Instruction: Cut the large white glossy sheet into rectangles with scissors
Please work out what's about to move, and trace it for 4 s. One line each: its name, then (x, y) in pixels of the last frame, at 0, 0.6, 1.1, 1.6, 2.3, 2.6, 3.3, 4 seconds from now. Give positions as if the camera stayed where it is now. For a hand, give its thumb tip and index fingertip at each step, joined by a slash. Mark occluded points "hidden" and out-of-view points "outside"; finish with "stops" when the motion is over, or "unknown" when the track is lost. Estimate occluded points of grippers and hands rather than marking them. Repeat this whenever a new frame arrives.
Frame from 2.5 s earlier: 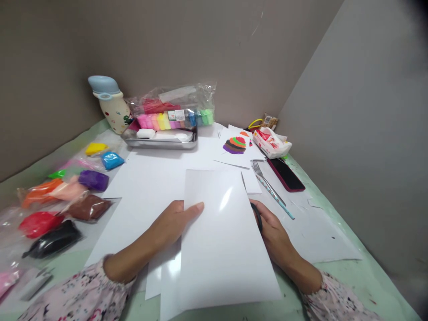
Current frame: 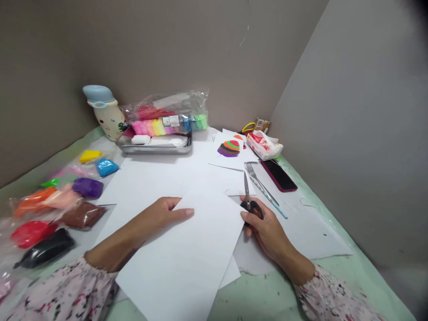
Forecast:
black-handled scissors: (249, 201) (264, 194) (248, 203) (237, 207) (234, 214) stops
white glossy sheet: (187, 251) (208, 206) (190, 189) (166, 175) (160, 178) (164, 178) (166, 178) (168, 179)
left hand: (198, 212)/(197, 218) (204, 226)/(210, 225) (202, 210)/(210, 238) (186, 195)/(195, 209) (183, 196)/(188, 200) (186, 196)/(191, 201) (189, 198)/(192, 202) (189, 199)/(195, 203)
right hand: (242, 211)/(242, 199) (256, 200)/(261, 193) (235, 216)/(236, 203) (244, 209)/(233, 202) (233, 219)/(227, 213) stops

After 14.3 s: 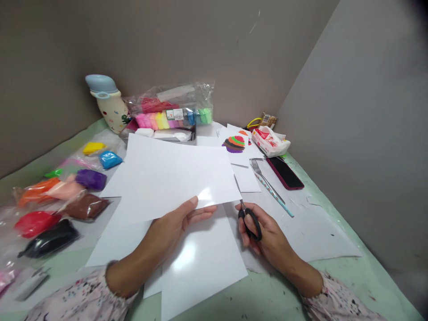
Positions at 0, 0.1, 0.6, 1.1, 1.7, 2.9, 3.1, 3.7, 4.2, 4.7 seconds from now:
black-handled scissors: (244, 210) (244, 210) (245, 212) (245, 213) (246, 214) (250, 217) (250, 217) stops
white glossy sheet: (182, 177) (182, 177) (184, 179) (185, 180) (187, 181) (190, 182) stops
left hand: (199, 198)/(206, 207) (199, 199)/(206, 208) (202, 201)/(209, 214) (203, 201)/(208, 212) (203, 203)/(208, 211) (205, 205)/(218, 222) (206, 206)/(219, 222) (205, 206)/(218, 222) (206, 206)/(219, 223) (208, 207)/(221, 226)

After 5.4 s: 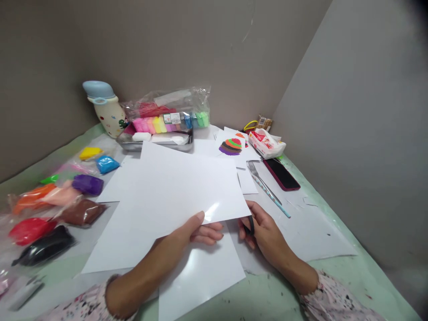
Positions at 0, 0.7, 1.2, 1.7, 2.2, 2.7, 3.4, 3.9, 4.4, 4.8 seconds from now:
black-handled scissors: (250, 222) (252, 224) (252, 226) (254, 226) (255, 227) (256, 221) (258, 210) (259, 210) (254, 195) (254, 195)
white glossy sheet: (191, 188) (192, 190) (194, 191) (196, 192) (197, 193) (199, 194) (203, 197) (203, 197) (187, 189) (193, 186)
left hand: (205, 214)/(218, 230) (206, 215)/(219, 233) (207, 216)/(220, 235) (209, 219)/(221, 236) (208, 220)/(221, 238) (210, 222)/(222, 240) (214, 222)/(225, 244) (215, 223)/(226, 248) (202, 211)/(209, 229) (199, 209)/(200, 227)
right hand: (240, 213)/(236, 208) (242, 211)/(237, 207) (243, 208)/(238, 204) (243, 209)/(238, 204) (244, 212)/(239, 204) (245, 215)/(240, 202) (248, 207)/(242, 200) (249, 204)/(243, 199) (253, 199)/(247, 195) (252, 205)/(248, 189)

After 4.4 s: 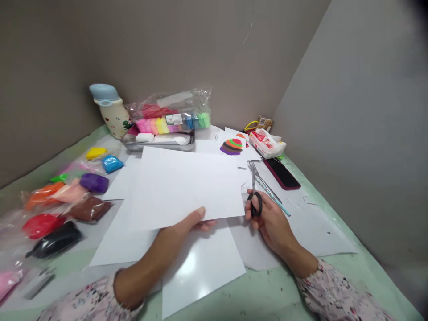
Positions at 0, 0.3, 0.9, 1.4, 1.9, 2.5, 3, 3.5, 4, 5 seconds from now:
black-handled scissors: (254, 193) (254, 193) (255, 195) (245, 202) (239, 210) (226, 223) (227, 214) (231, 211) (226, 212) (246, 193)
white glossy sheet: (189, 187) (195, 185) (164, 160) (147, 201) (147, 195) stops
white glossy sheet: (201, 254) (201, 254) (201, 254) (201, 254) (197, 255) (188, 261) (189, 261) (190, 252) (187, 254) (229, 212)
left hand: (203, 208)/(210, 226) (200, 206)/(201, 224) (166, 173)/(161, 179) (123, 186)/(110, 199) (203, 231)/(196, 202) (209, 229)/(200, 204) (207, 226)/(200, 204) (197, 218)/(194, 198) (199, 218)/(195, 199) (168, 184)/(204, 194)
right hand: (253, 197)/(248, 193) (251, 203)/(248, 188) (247, 204)/(248, 192) (237, 218)/(240, 197) (232, 229)/(234, 202) (222, 242)/(225, 210) (220, 240)/(224, 206) (227, 229)/(229, 204) (218, 240)/(224, 207) (244, 211)/(246, 194)

